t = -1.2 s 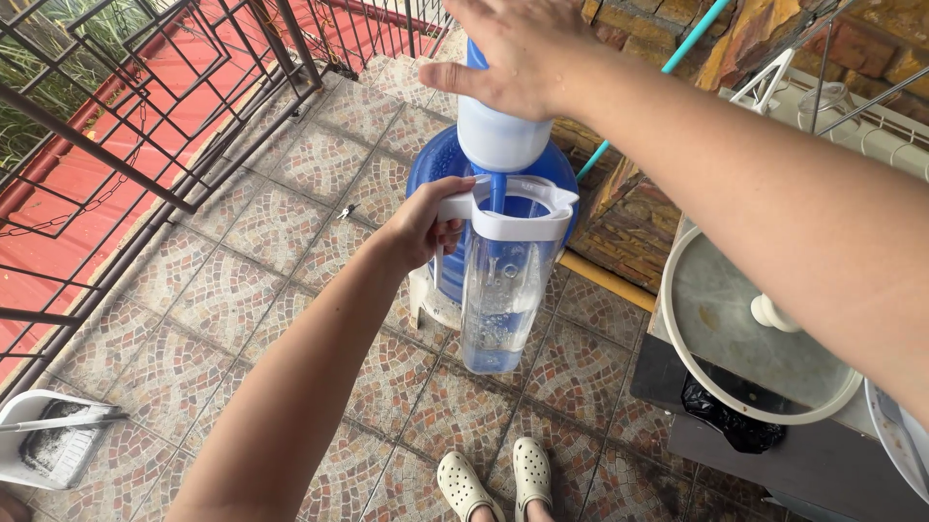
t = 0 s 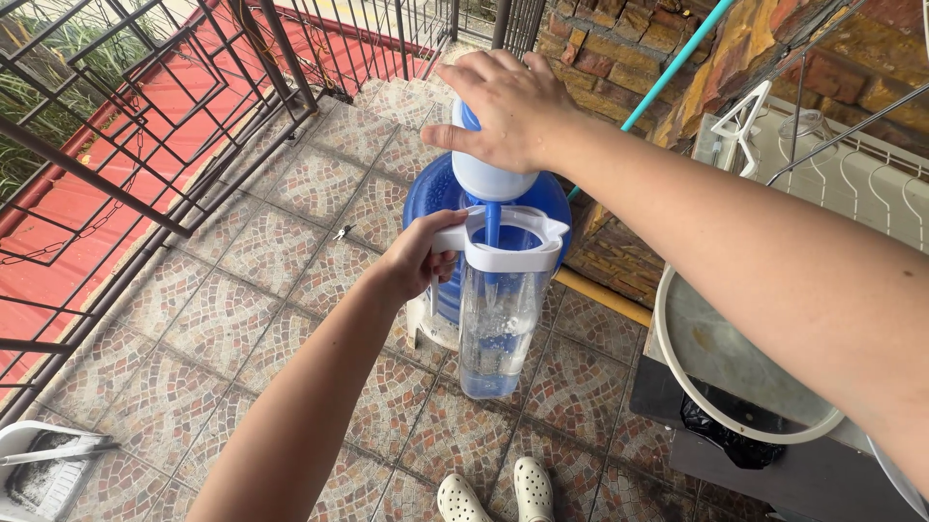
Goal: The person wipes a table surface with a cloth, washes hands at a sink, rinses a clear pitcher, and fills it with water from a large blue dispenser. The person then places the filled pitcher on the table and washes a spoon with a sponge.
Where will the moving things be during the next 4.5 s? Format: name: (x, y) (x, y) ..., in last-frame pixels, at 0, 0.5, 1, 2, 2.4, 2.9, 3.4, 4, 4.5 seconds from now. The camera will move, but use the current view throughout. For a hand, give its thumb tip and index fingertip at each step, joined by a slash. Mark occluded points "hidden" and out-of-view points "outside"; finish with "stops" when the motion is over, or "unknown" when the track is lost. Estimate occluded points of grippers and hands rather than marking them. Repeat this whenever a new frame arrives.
right hand: (429, 139)/(448, 65) (427, 105)/(448, 31) (431, 138)/(453, 64) unknown

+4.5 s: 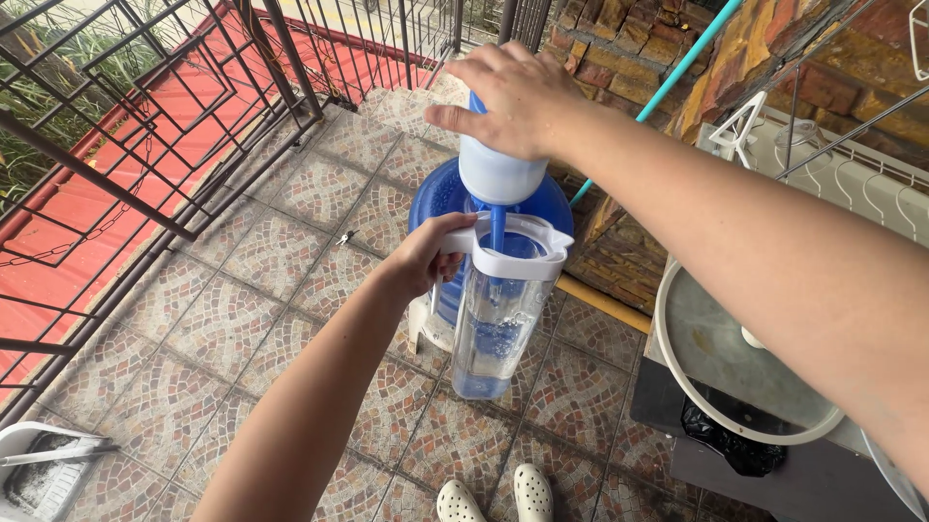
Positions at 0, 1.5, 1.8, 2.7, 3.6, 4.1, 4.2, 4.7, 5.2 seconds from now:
right hand: (433, 123)/(455, 62) (441, 130)/(458, 50) (440, 155)/(451, 76) (441, 153)/(458, 70) (447, 147)/(470, 68) (444, 147)/(463, 75) (447, 129)/(466, 61) (443, 160)/(459, 81) (460, 121)/(472, 50)

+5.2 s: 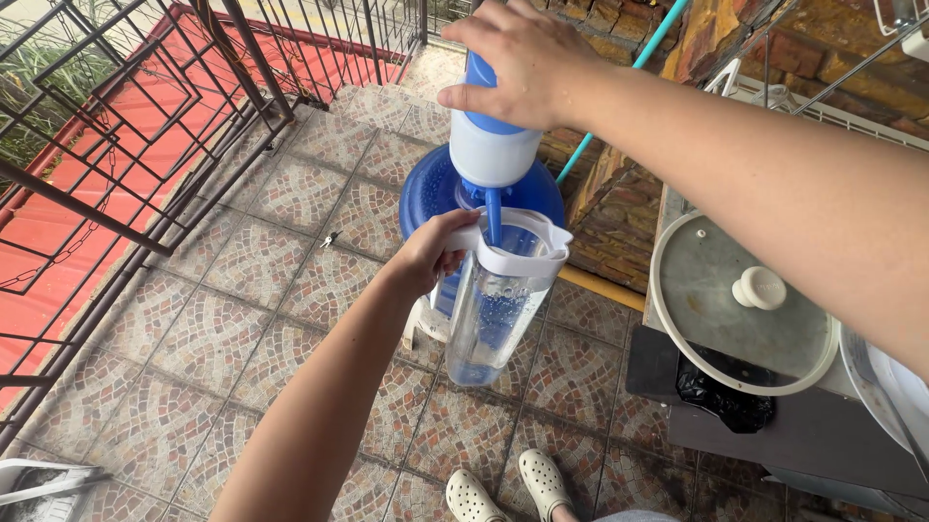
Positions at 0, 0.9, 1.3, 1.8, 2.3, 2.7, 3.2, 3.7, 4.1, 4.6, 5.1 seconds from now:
clear plastic pitcher with white rim and handle: (498, 302) (499, 306) (502, 297) (504, 303) (509, 313) (569, 300) hidden hidden hidden hidden hidden
left hand: (473, 210)/(474, 235) (467, 241)/(473, 261) (462, 243)/(469, 261) (459, 256)/(470, 279) (467, 266)/(479, 287) (502, 227)/(513, 272) unknown
right hand: (446, 105)/(454, 29) (552, 297)/(540, 241) (546, 298)/(538, 235) (545, 307)/(535, 245) (553, 324)/(542, 257) (650, 316)/(608, 208) unknown

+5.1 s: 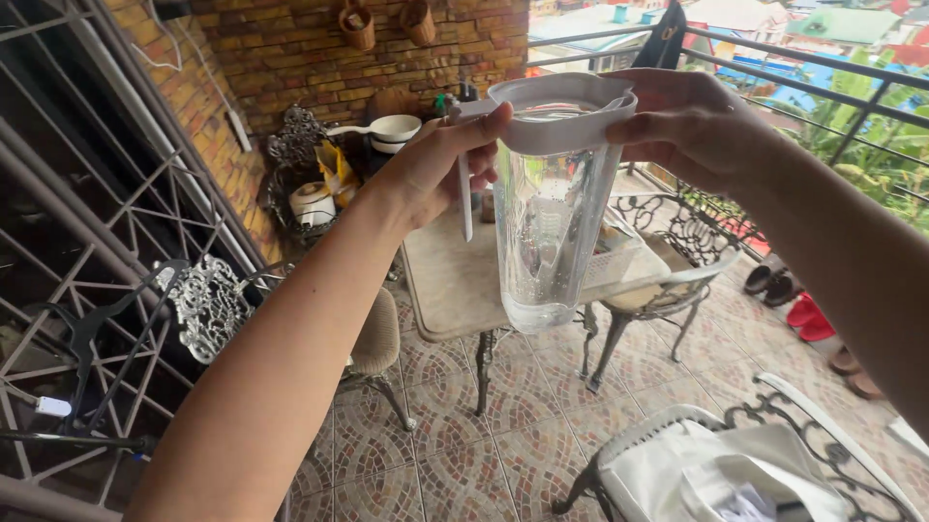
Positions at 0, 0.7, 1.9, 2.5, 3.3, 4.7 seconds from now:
clear plastic pitcher with white rim and handle: (553, 203) (472, 66) (569, 50) (558, 87) (546, 99) (517, 41)
left hand: (502, 114)/(485, 142) outside/(426, 9) (548, 17)/(555, 33) (555, 81)/(561, 91) (556, 83)/(562, 94) (397, 68)/(398, 69)
right hand: (619, 131)/(598, 87) outside (587, 22)/(588, 13) (568, 51)/(561, 62) (548, 71)/(546, 77) (508, 43)/(506, 48)

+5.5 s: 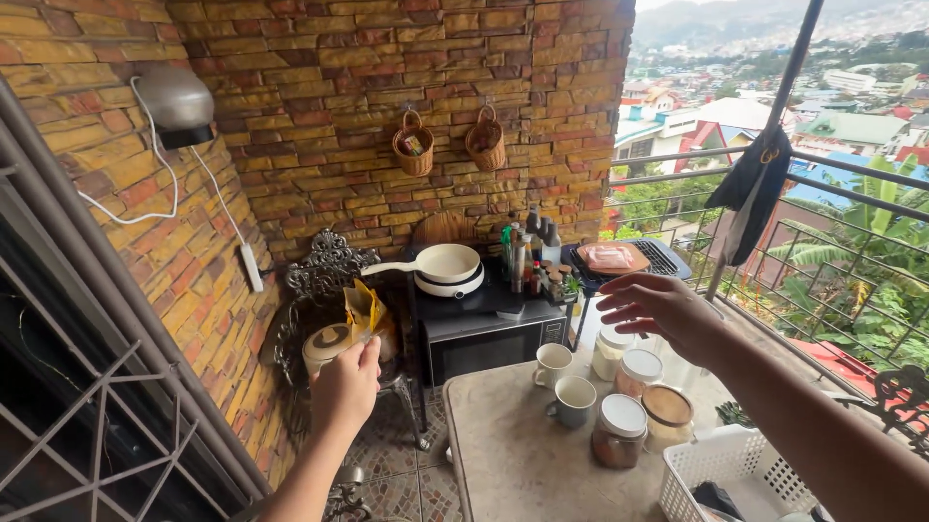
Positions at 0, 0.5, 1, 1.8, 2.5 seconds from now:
left hand: (376, 341)/(374, 371) (475, 331)/(484, 334) (648, 379)/(642, 397) unknown
right hand: (621, 289)/(605, 288) (708, 329)/(684, 328) (855, 478)/outside unknown

